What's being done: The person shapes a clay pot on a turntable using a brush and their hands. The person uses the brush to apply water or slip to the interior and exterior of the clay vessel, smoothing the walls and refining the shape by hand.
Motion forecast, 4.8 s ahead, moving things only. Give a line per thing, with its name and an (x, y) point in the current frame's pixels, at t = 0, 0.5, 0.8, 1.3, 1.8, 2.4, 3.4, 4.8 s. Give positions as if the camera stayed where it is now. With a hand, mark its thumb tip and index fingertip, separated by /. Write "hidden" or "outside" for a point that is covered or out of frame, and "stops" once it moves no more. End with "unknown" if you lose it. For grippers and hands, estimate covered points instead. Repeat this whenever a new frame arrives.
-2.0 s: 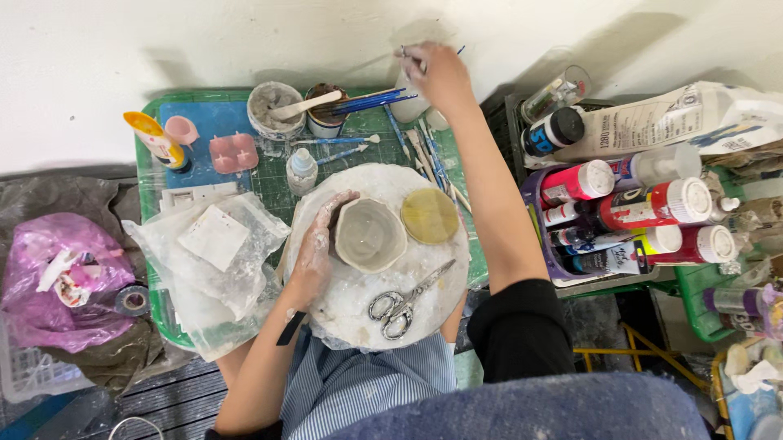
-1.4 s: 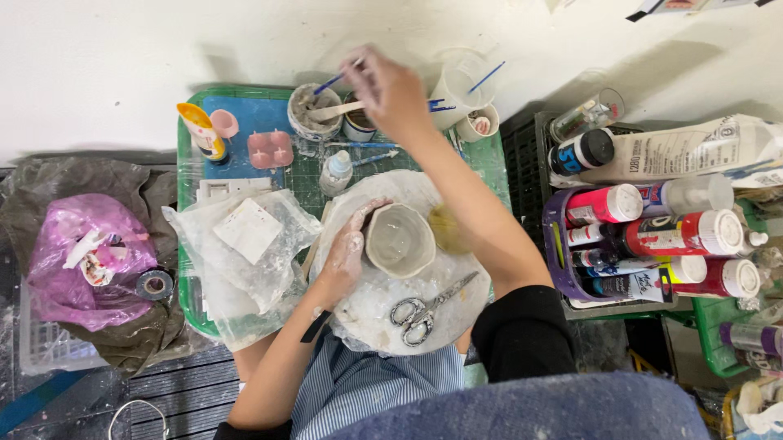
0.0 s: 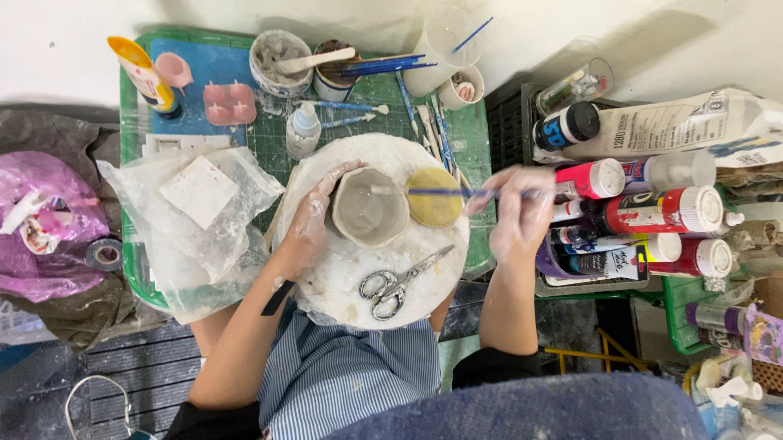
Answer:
blue-handled paintbrush: (455, 192) (439, 208) (439, 201) (440, 192) (430, 199) (401, 235) (434, 225) (452, 267)
gray clay pot: (369, 205) (377, 211) (377, 212) (377, 210) (378, 210) (378, 206) (381, 206) (399, 252)
left hand: (317, 195)/(358, 167) (332, 189)/(371, 175) (336, 188)/(371, 176) (335, 185)/(371, 174) (335, 188)/(371, 173) (337, 190)/(369, 163) (335, 188)/(374, 167) (372, 248)/(384, 212)
right hand: (504, 184)/(510, 183) (457, 210)/(455, 207) (460, 202)/(460, 204) (462, 182)/(460, 185) (444, 199)/(450, 198) (430, 237)/(427, 237) (437, 234)/(444, 226) (449, 267)/(452, 262)

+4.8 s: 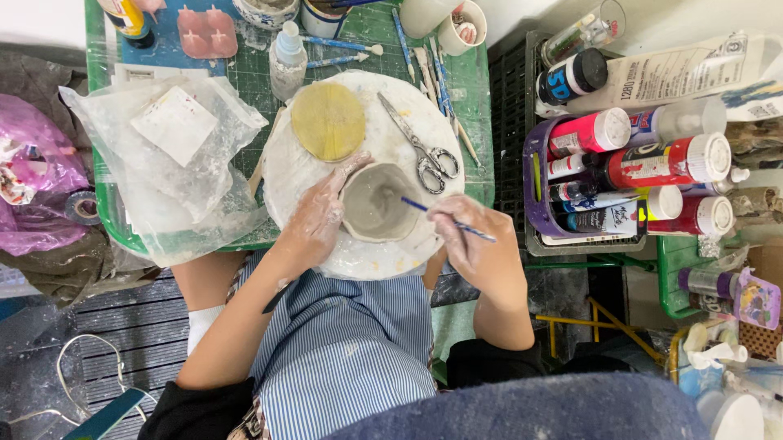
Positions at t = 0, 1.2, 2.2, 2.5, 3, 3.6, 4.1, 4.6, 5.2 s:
blue-handled paintbrush: (438, 216) (433, 209) (433, 209) (430, 225) (404, 224) (413, 217) (423, 215) (415, 216) (422, 209)
left hand: (348, 197)/(362, 158) (343, 200)/(362, 156) (349, 201)/(363, 162) (334, 213)/(362, 162) (349, 207)/(362, 163) (346, 205)/(360, 165) (338, 206)/(361, 165) stops
right hand: (435, 217)/(438, 212) (432, 206)/(426, 205) (426, 211)/(424, 205) (424, 229)/(420, 219) (406, 235)/(403, 223) (409, 226)/(408, 218) (414, 223)/(412, 216) (406, 225)/(407, 217) (415, 219)/(413, 209)

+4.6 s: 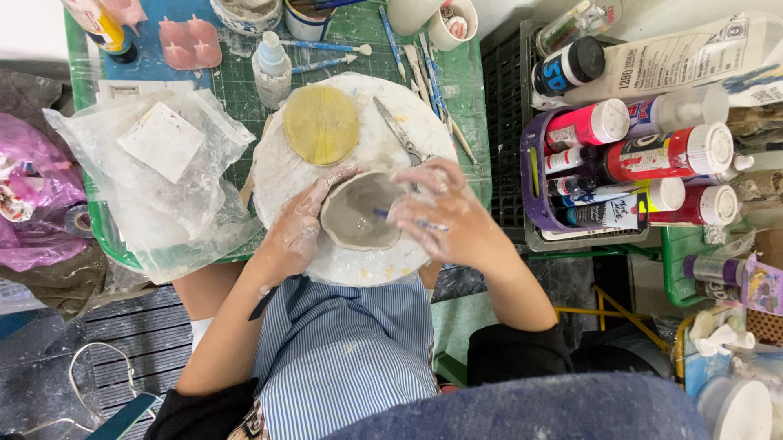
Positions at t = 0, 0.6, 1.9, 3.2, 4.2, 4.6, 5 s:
blue-handled paintbrush: (404, 219) (410, 212) (413, 219) (472, 209) (430, 211) (424, 187) (462, 203)
left hand: (317, 219)/(352, 168) (322, 216)/(350, 170) (329, 226)/(345, 162) (394, 256)/(392, 221) (341, 96)/(406, 181) (342, 109)/(396, 171) (338, 111)/(395, 170)
right hand: (396, 228)/(395, 220) (403, 222)/(401, 212) (402, 225)/(404, 211) (461, 201)/(466, 202) (411, 217)/(418, 204) (405, 194)/(414, 182) (435, 194)/(443, 195)

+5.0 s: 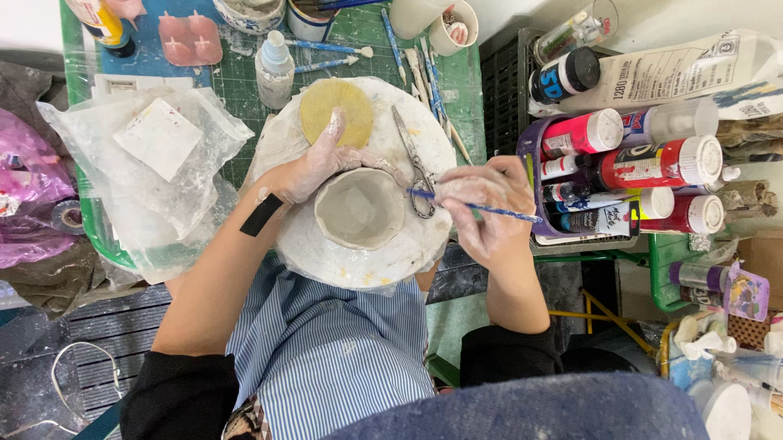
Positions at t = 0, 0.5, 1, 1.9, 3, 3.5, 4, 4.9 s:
blue-handled paintbrush: (462, 204) (436, 68) outside (435, 28) (409, 207) (416, 207) (436, 214) (429, 231)
gray clay pot: (360, 209) (360, 214) (371, 222) (342, 205) (353, 210) (353, 210) stops
left hand: (337, 110)/(393, 170) (342, 124)/(391, 182) (343, 144)/(402, 196) (294, 111)/(373, 169) (314, 117)/(380, 172) (317, 120)/(386, 178) (321, 119)/(383, 176) (327, 118)/(396, 174)
right hand: (435, 195)/(443, 196) (447, 60)/(444, 57) outside (454, 21)/(436, 15) (404, 205)/(400, 201) (412, 211)/(410, 201) (422, 219)/(423, 206) (418, 224)/(421, 222)

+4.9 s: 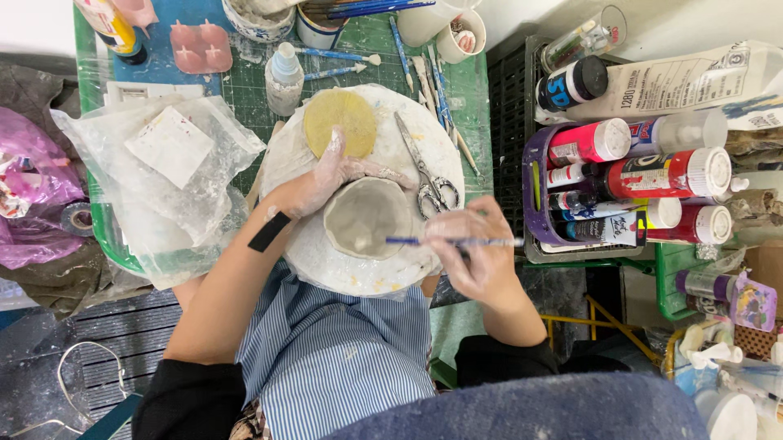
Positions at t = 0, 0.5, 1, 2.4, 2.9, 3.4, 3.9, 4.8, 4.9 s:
blue-handled paintbrush: (438, 241) (387, 174) (361, 146) (345, 164) (351, 154) (384, 141) (376, 158) (444, 165) (450, 159)
gray clay pot: (367, 218) (345, 196) (335, 184) (338, 184) (336, 185) (336, 184) (338, 185) (346, 194) (342, 191)
left hand: (336, 127)/(404, 182) (277, 178)/(331, 140) (261, 150)/(335, 139) (263, 150)/(334, 143) (257, 152)/(336, 141) (259, 148)/(336, 142) (265, 146)/(328, 128) (323, 158)/(332, 148) (306, 147)/(326, 138)
right hand: (427, 233)/(429, 232) (380, 175)/(389, 168) (358, 149)/(371, 139) (353, 169)/(356, 161) (358, 156)/(361, 149) (384, 144)/(390, 139) (385, 158)/(384, 158) (473, 160)/(454, 157) (482, 157)/(462, 154)

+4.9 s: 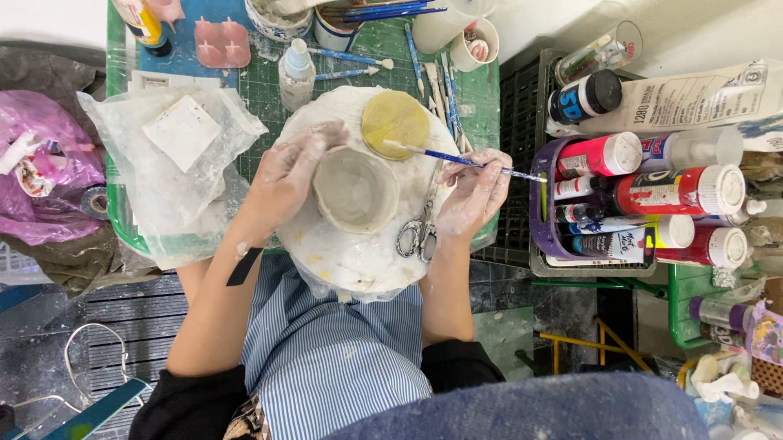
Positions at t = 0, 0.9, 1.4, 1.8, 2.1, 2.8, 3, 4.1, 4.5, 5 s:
blue-handled paintbrush: (465, 161) (432, 149) (384, 169) stops
left hand: (324, 143)/(344, 136) (324, 190)/(337, 138) (318, 183)/(333, 134) (314, 182)/(329, 145) (309, 184)/(332, 140) (306, 179)/(336, 141) (305, 181)/(334, 139) (305, 186)/(323, 147) (299, 180)/(329, 140) (348, 255)/(323, 132)
right hand: (497, 166)/(478, 161) (431, 187)/(422, 166) (379, 177)/(387, 130) (361, 161)/(362, 121) (368, 169)/(354, 124) (370, 169)/(375, 106) (366, 161)/(368, 114) (330, 169)/(308, 97) (365, 176)/(362, 102) (371, 218)/(393, 148)

